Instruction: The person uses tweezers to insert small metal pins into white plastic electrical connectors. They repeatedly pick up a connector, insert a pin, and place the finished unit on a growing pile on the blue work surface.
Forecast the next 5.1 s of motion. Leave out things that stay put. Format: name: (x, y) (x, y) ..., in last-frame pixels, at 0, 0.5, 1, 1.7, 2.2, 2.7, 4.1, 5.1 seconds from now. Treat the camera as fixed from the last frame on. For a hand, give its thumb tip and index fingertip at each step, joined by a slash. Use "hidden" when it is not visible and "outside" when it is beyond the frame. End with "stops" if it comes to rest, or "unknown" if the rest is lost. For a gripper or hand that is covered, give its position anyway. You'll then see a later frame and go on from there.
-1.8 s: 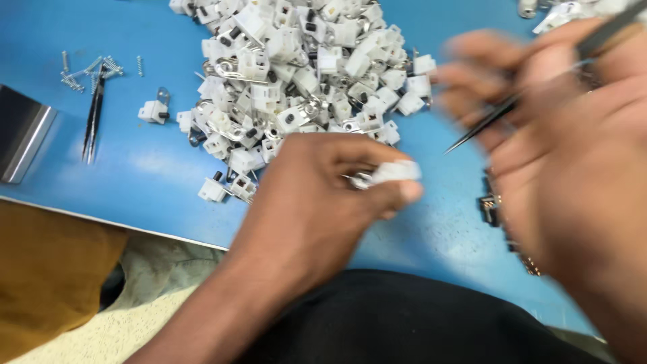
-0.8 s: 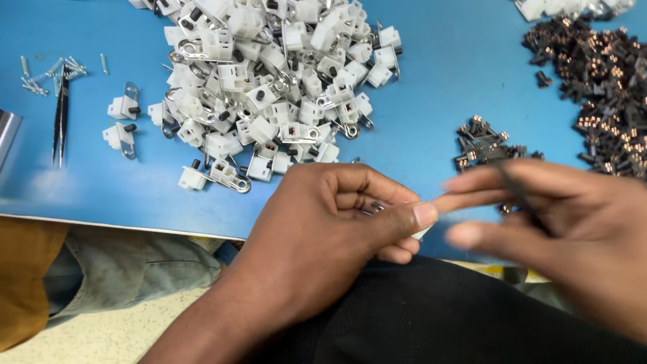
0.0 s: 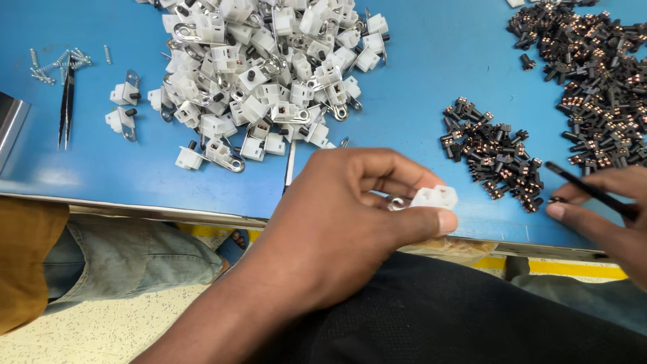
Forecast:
black tweezers: (592, 192) (533, 114) (567, 103) (483, 66) outside outside hidden (570, 210)
white plastic connector: (430, 199) (422, 165) (427, 160) (413, 126) (179, 58) (125, 86) stops
white plastic connector: hidden hidden hidden hidden hidden outside hidden (405, 176)
black pin with copper contacts: (557, 200) (458, 152) (449, 156) (436, 119) hidden hidden hidden hidden
left hand: (447, 225)/(437, 204) (455, 185)/(444, 163) (452, 184)/(436, 153) (439, 145)/(420, 128) (218, 75)/(202, 51) (160, 79)/(120, 42) (320, 127)/(318, 95) (426, 193)/(416, 169)
right hand: (556, 210)/(566, 200) (482, 160)/(476, 147) (608, 23)/(543, 21) outside/(459, 8) outside outside (385, 35)/(389, 25) (515, 222)/(545, 212)

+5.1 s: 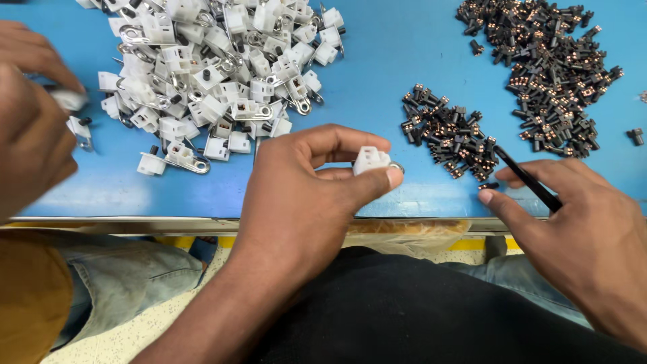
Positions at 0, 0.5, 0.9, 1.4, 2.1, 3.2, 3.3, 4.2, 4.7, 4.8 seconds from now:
black tweezers: (529, 181) (524, 180) (487, 73) (436, 100) (423, 74) outside outside (458, 106) (478, 138) (557, 142)
white plastic connector: (373, 161) (356, 180) (364, 172) (354, 169) (372, 148) (349, 94) (344, 100) (211, 138) (153, 154) (153, 154)
white plastic connector: hidden hidden hidden hidden hidden hidden hidden outside (350, 147) (349, 146)
black pin with copper contacts: (488, 186) (497, 189) (404, 131) (375, 155) (380, 142) hidden hidden hidden hidden hidden
left hand: (393, 175)/(383, 154) (378, 199)/(372, 172) (381, 200)/(375, 172) (386, 180)/(384, 167) (398, 175)/(386, 159) (374, 101)/(365, 95) (372, 105)/(363, 96) (148, 122)/(121, 116) (357, 153)/(352, 155) (358, 156)/(350, 164)
right hand: (482, 198)/(508, 186) (491, 195)/(505, 185) (428, 139)/(423, 131) (395, 152)/(386, 140) outside/(395, 11) outside outside outside (452, 175)/(448, 154) (496, 174)/(497, 158)

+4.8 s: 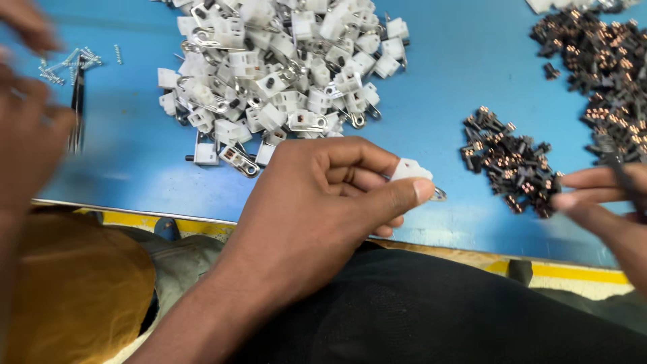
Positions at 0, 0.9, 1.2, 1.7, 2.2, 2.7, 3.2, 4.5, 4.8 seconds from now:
black tweezers: (627, 184) (629, 137) (619, 139) (582, 149) (562, 115) (531, 135) (522, 35) (596, 192) (600, 195)
white plastic connector: (412, 175) (458, 197) (488, 185) (463, 190) (478, 183) (477, 152) (340, 130) (220, 168) (220, 168)
white plastic connector: hidden hidden hidden hidden hidden hidden hidden (397, 201) (421, 208)
black pin with copper contacts: hidden (566, 163) (587, 121) (469, 167) (486, 171) hidden hidden hidden hidden
left hand: (426, 190)/(408, 192) (482, 214)/(464, 201) (514, 204)/(493, 196) (497, 207)/(486, 196) (504, 205)/(489, 204) (483, 182)/(452, 193) (368, 135)/(361, 134) (407, 216)/(396, 205) (437, 231)/(426, 203)
right hand: (548, 208)/(551, 190) (573, 159)/(581, 154) (606, 127)/(594, 123) (565, 140)/(539, 117) outside/(541, 56) (605, 32)/(485, 41) outside (567, 213)/(567, 188) (560, 212)/(570, 194)

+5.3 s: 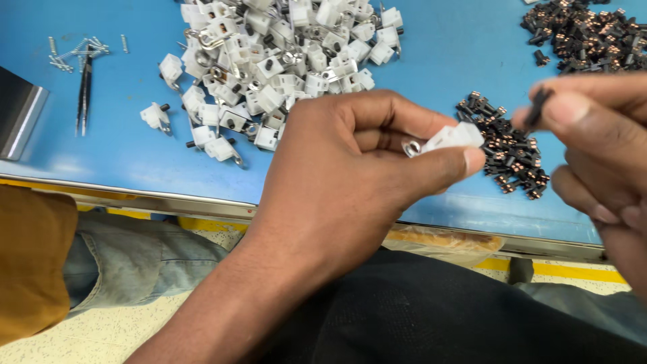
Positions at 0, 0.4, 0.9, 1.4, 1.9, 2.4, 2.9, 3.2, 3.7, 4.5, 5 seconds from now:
black tweezers: (583, 142) (556, 59) (593, 76) (497, 56) outside (562, 44) (603, 169) (567, 200) (598, 65) (543, 52) (480, 37)
white plastic connector: (450, 140) (400, 95) (428, 95) (450, 101) (137, 73) (154, 85) (171, 96) stops
white plastic connector: hidden hidden hidden hidden outside outside (375, 169) (410, 177) (456, 145) (423, 136) (416, 137)
black pin with copper contacts: (536, 109) (444, 66) (447, 85) hidden hidden hidden hidden hidden hidden hidden hidden
black pin with copper contacts: hidden hidden hidden hidden hidden hidden hidden (532, 204) (488, 120) (431, 130) hidden
left hand: (471, 160)/(455, 147) (420, 106)/(411, 91) (449, 113)/(433, 94) (466, 122)/(450, 100) (174, 84)/(129, 48) (235, 59)/(213, 27) (396, 156)/(395, 173) (438, 188)/(428, 178) (485, 173)/(465, 143) (456, 157)/(446, 141) (448, 147)/(427, 144)
right hand: (564, 111)/(539, 121) (455, 72)/(448, 70) (529, 37)/(516, 35) outside outside (484, 3)/outside (524, 185)/(543, 174) (526, 217)/(553, 204) (540, 115)/(499, 121) (586, 15)/outside (488, 43)/(418, 61)

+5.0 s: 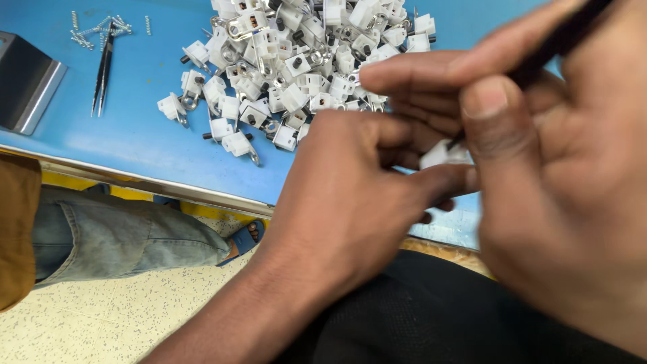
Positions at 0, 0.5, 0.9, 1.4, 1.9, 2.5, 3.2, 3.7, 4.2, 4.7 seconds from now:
black tweezers: (536, 63) outside outside (622, 196) (600, 201) (572, 102) (534, 99) (538, 46) (512, 96) (488, 142)
white plastic connector: (445, 155) (197, 98) (196, 88) (194, 73) (194, 73) (194, 73) (194, 73) hidden hidden hidden
white plastic connector: hidden outside (473, 17) (411, 207) (464, 204) (436, 170) (441, 160) (351, 123) (190, 81) (190, 81)
white plastic connector: hidden hidden hidden hidden hidden hidden hidden hidden (569, 6) (392, 163)
black pin with copper contacts: hidden hidden hidden hidden (548, 205) (466, 158) (465, 154) hidden hidden hidden
left hand: (480, 170)/(454, 162) (223, 109)/(196, 96) (283, 75)/(266, 33) (417, 184)/(417, 178) (492, 227)/(476, 199) (466, 187)/(456, 167) (471, 185)/(456, 161) (375, 127)/(363, 107) (232, 83)/(189, 28) (404, 162)/(401, 151)
right hand: (549, 72)/(460, 78) outside (492, 28)/(474, 36) (550, 205)/(561, 188) (556, 211)/(565, 204) (502, 157)/(484, 170) (622, 24)/(515, 55) (575, 9)/(527, 21) (540, 4)/(542, 1) (445, 182)/(443, 164)

